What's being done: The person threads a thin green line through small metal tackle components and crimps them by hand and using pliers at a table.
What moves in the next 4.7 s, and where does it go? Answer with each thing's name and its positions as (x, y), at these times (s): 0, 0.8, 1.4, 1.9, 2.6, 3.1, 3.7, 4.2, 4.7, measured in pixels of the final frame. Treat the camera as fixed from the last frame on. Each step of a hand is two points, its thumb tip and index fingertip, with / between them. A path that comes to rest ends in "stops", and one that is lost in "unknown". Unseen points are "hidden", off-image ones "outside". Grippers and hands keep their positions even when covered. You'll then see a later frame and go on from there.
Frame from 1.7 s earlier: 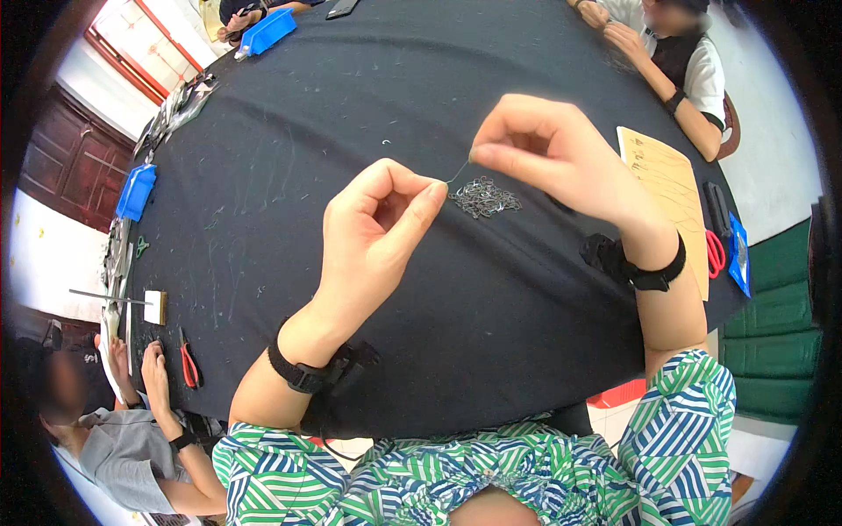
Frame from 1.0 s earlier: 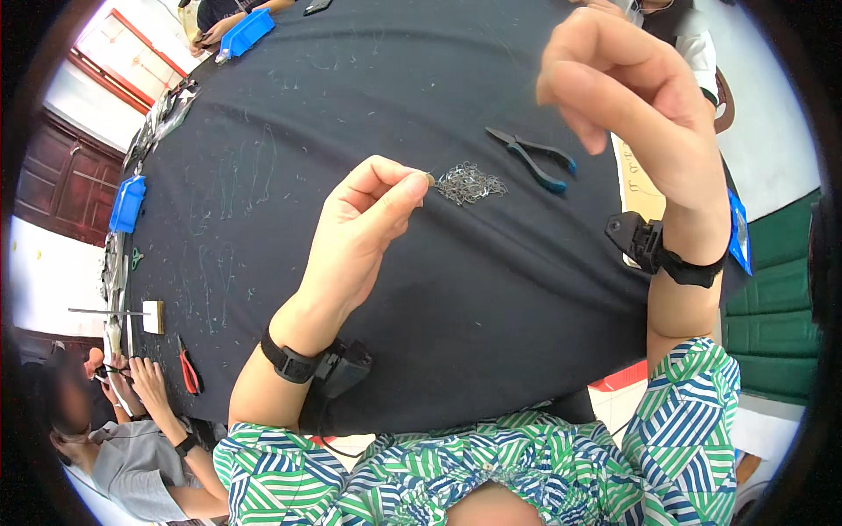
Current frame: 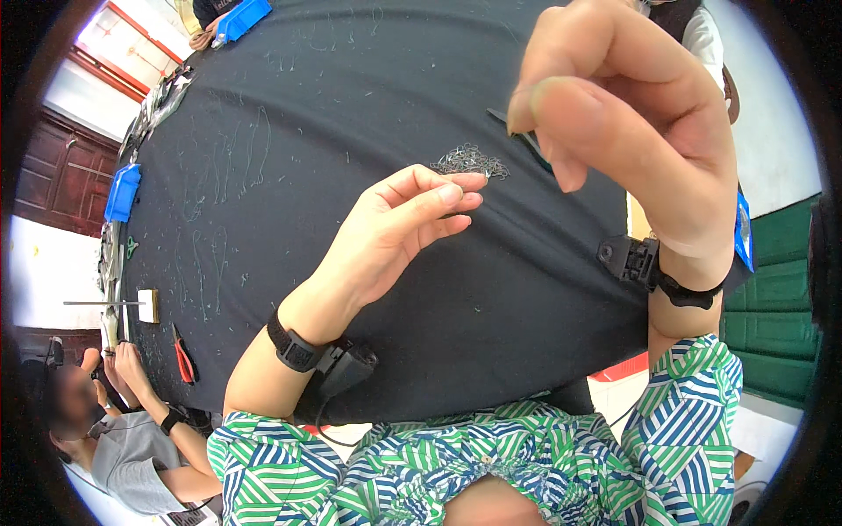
thin green line with metal tackle: (492, 160) (500, 167) (445, 142) (432, 152) (421, 160) (425, 152) (427, 153) (382, 123) (177, 237)
left hand: (451, 187)/(456, 193) (464, 204)/(462, 210) (419, 175)/(414, 174) (410, 169)/(401, 169) (404, 163)/(400, 160) (408, 160)/(409, 151) (405, 153)/(411, 155) (286, 163)/(293, 161) (128, 228)/(128, 236)
right hand: (528, 120)/(507, 101) (558, 110)/(540, 97) (477, 145)/(444, 82) (489, 158)/(453, 97) (449, 163)/(448, 150) (452, 153)/(455, 143) (453, 146)/(450, 140) (492, 103)/(497, 109) (482, 186)/(497, 181)

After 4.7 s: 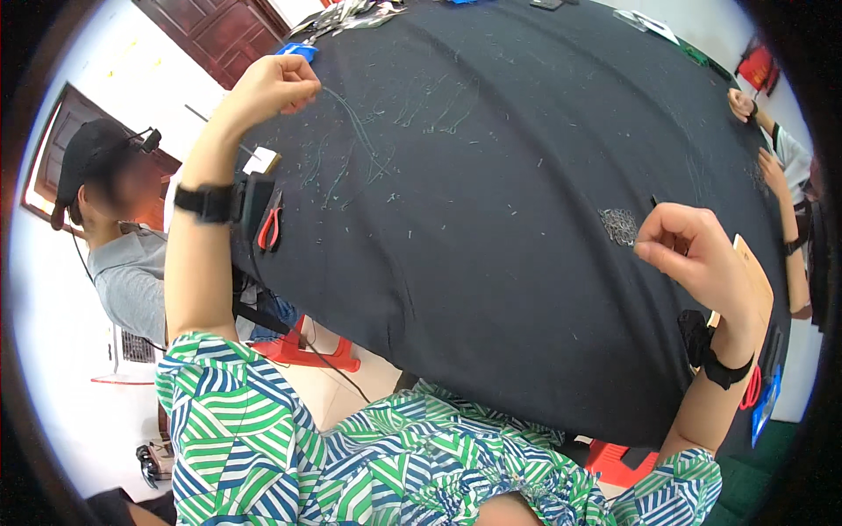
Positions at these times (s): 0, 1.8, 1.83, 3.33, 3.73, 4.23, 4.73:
thin green line: hidden hidden hidden hidden (608, 197) (622, 216) (632, 231)
left hand: (318, 84)/(311, 91) (296, 167)/(295, 177) (293, 168)/(290, 179) (612, 198)/(626, 182) (540, 170)/(534, 189) (603, 207)/(616, 190) (624, 224)/(614, 225)
right hand: (644, 248)/(654, 252) (642, 254)/(650, 250) (644, 254)/(651, 250) (671, 211)/(674, 208) (673, 235)/(677, 230) (659, 231)/(666, 226) (647, 235)/(656, 228)

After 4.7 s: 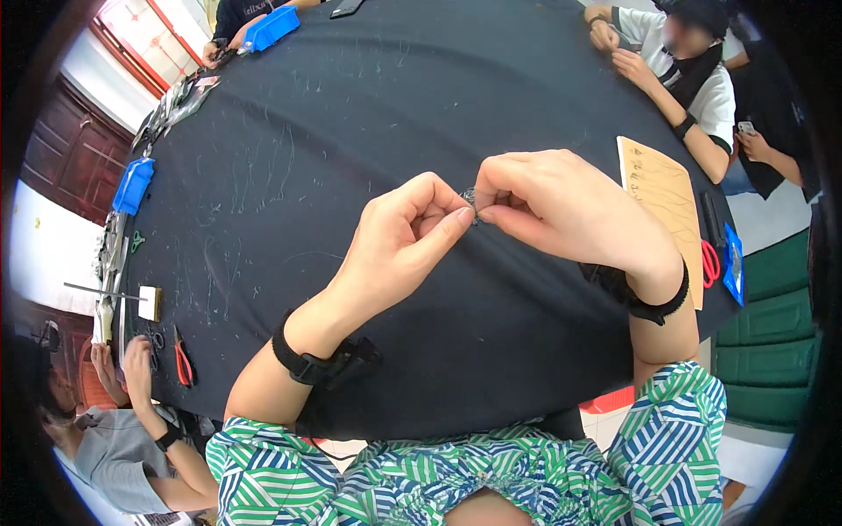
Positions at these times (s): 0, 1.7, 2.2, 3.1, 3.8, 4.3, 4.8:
thin green line: (475, 214) (319, 254) (325, 252) stops
left hand: (463, 212)/(455, 217) (432, 192)/(435, 201) (430, 189)/(435, 195) (435, 192)/(437, 199) (442, 192)/(444, 200) (450, 200)/(450, 206) (443, 196)/(446, 201)
right hand: (494, 210)/(501, 197) (524, 195)/(524, 192) (520, 195)/(520, 191) (525, 182)/(525, 179) (496, 192)/(498, 187) (480, 202)/(483, 194) (477, 197)/(483, 187)

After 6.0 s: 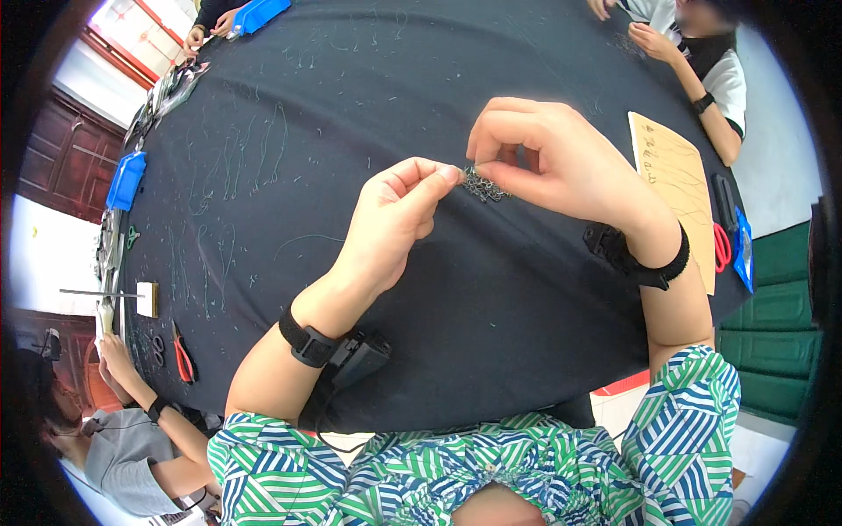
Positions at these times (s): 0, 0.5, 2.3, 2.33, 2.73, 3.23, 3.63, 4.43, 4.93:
thin green line: (326, 237) (325, 236) (313, 237) (312, 237) (310, 246) (306, 248) (432, 200) (444, 206) (448, 211)
left hand: (451, 169)/(461, 180) (459, 174)/(469, 184) (450, 168)/(451, 172) (449, 167)/(451, 172) (447, 167)/(447, 173) (435, 158)/(440, 170) (407, 133)/(413, 146) (423, 150)/(426, 156) (445, 163)/(444, 172)
right hand: (491, 170)/(495, 161) (484, 180)/(493, 168) (486, 170)/(488, 154) (487, 171)/(488, 154) (484, 169)/(484, 154) (469, 150)/(444, 142) (457, 193)/(464, 207) (576, 63)/(530, 67) (506, 135)/(494, 110)

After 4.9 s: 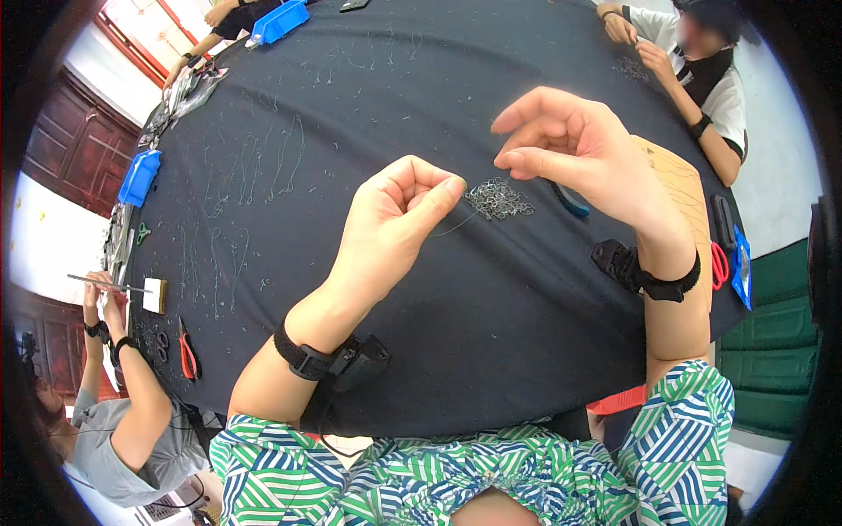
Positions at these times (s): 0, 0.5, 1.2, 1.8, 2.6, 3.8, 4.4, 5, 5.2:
thin green line: (458, 226) (462, 228) (470, 228) (473, 228) (474, 230) (472, 194) stops
left hand: (456, 182)/(455, 190) (462, 187)/(459, 194) (469, 195)/(467, 199) (471, 199)/(463, 206) (463, 190)/(469, 192) (463, 187)/(464, 193) (460, 184)/(460, 192) (458, 190)/(451, 199) (458, 191)/(454, 199)
right hand: (513, 157)/(503, 134) (503, 162)/(504, 159) (510, 187)/(510, 176) (503, 196)/(503, 184) (499, 170)/(504, 172) (501, 184)/(498, 161) (492, 190)/(485, 167) (489, 195)/(484, 185) (487, 189)/(483, 187)

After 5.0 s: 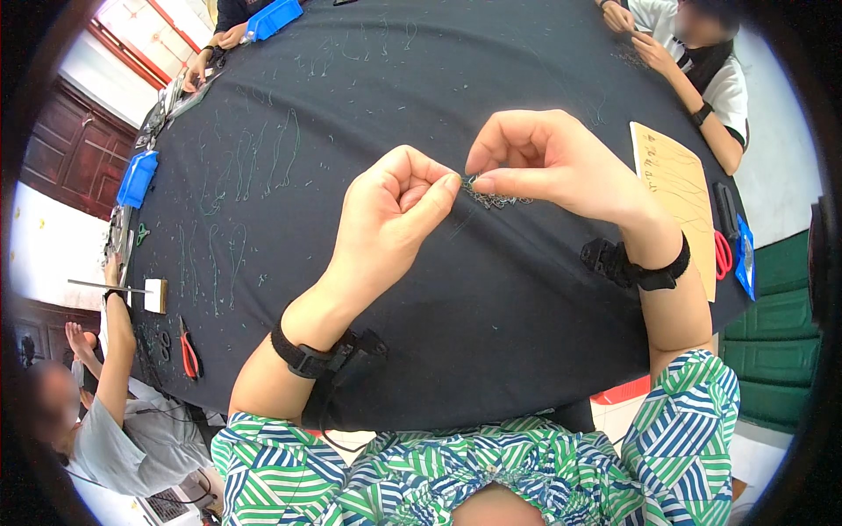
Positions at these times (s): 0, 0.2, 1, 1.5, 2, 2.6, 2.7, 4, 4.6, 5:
thin green line: (467, 184) (469, 183) (444, 157) (443, 157) (463, 174) (443, 164) (443, 163) (444, 164) (455, 165) (444, 163)
left hand: (455, 179)/(448, 188) (455, 180)/(451, 188) (432, 156)/(431, 163) (430, 155)/(423, 163) (451, 181)/(437, 187) (431, 159)/(423, 169) (432, 159)/(423, 169) (431, 161)/(426, 167) (440, 171)/(434, 172) (429, 164)/(423, 163)
right hand: (486, 183)/(482, 173) (485, 177)/(480, 175) (450, 180)/(451, 188) (464, 179)/(476, 173) (469, 159)/(471, 158) (461, 192)/(474, 186) (464, 187)/(476, 179) (459, 194)/(471, 191) (460, 153)/(461, 159) (460, 194)/(473, 183)

